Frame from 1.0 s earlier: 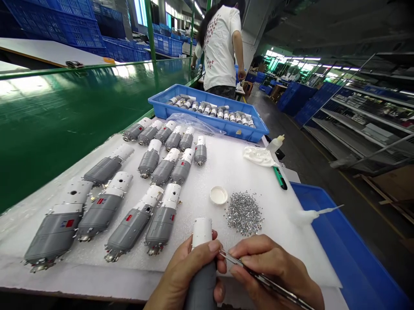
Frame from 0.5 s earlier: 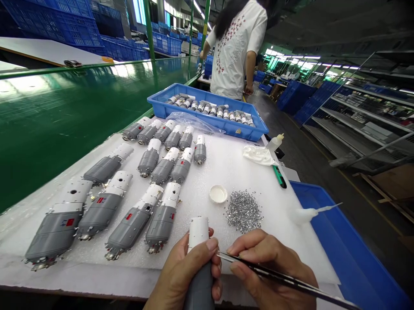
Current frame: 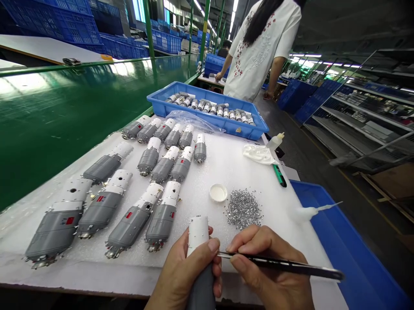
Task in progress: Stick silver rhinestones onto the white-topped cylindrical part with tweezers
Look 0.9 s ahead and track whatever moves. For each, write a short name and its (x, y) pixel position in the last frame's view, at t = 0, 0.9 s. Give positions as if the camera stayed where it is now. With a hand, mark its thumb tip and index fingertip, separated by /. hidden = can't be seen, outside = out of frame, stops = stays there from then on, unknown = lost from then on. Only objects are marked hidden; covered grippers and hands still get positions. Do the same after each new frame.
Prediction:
black tweezers: (279, 264) (272, 218)
left hand: (217, 234)/(213, 238) (206, 235)/(216, 249)
right hand: (233, 255)/(242, 261) (237, 214)/(245, 226)

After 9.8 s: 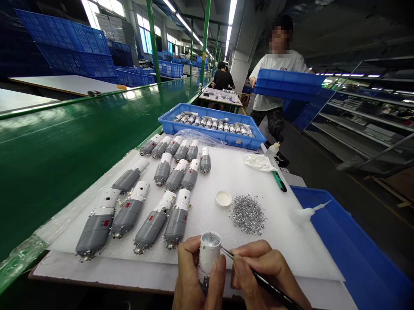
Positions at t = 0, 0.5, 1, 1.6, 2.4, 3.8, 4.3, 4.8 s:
black tweezers: hidden hidden (289, 279) (282, 266) (278, 261) (286, 290) (282, 262) (268, 236)

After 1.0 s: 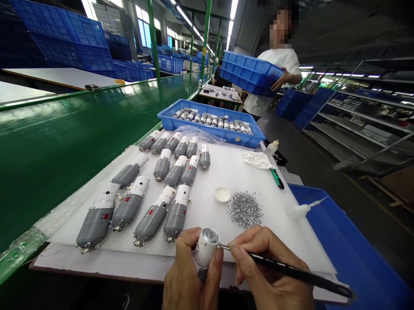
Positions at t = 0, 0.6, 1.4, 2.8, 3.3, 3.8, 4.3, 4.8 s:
black tweezers: (283, 269) (277, 256) (274, 252) (281, 279) (277, 253) (264, 230) (273, 245) (272, 251)
right hand: (235, 243)/(240, 266) (231, 241)/(239, 260) (234, 239)/(241, 258) (233, 245)/(235, 269) (230, 238)/(241, 262) (226, 237)/(240, 252) (234, 239)/(242, 256) (238, 243)/(244, 259)

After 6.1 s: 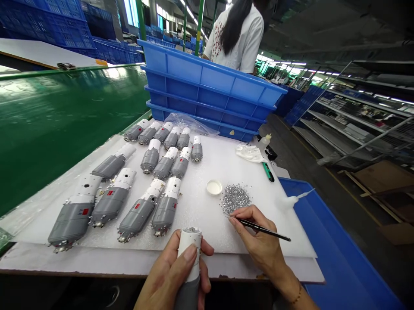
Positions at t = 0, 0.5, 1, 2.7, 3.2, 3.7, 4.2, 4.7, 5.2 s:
white-topped gray cylindrical part: (189, 269) (194, 259) (197, 260) (201, 262) (200, 263) (201, 255) (199, 251) (198, 247) (197, 244)
black tweezers: (259, 227) (277, 244) (273, 242) (262, 277) (274, 275) (274, 270) (267, 271) (267, 274) (267, 275)
left hand: (199, 236)/(207, 251) (216, 237)/(211, 244) (219, 243)/(212, 242) (217, 233)/(210, 232) (218, 233)/(209, 230) (214, 236)/(207, 241) unknown
right hand: (234, 218)/(236, 223) (246, 231)/(250, 241) (244, 230)/(248, 241) (236, 259)/(238, 270) (239, 253)/(242, 268) (233, 242)/(238, 262) (230, 243)/(234, 266) (229, 242)/(232, 269) (226, 246)/(229, 268)

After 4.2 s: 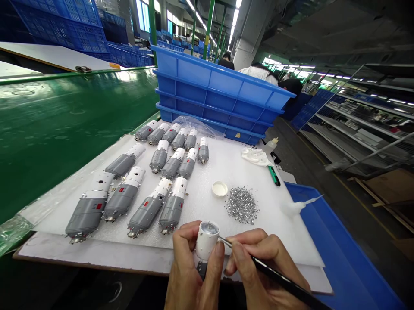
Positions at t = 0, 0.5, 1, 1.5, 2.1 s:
black tweezers: (273, 274) (273, 276) (273, 277) (283, 258) (289, 276)

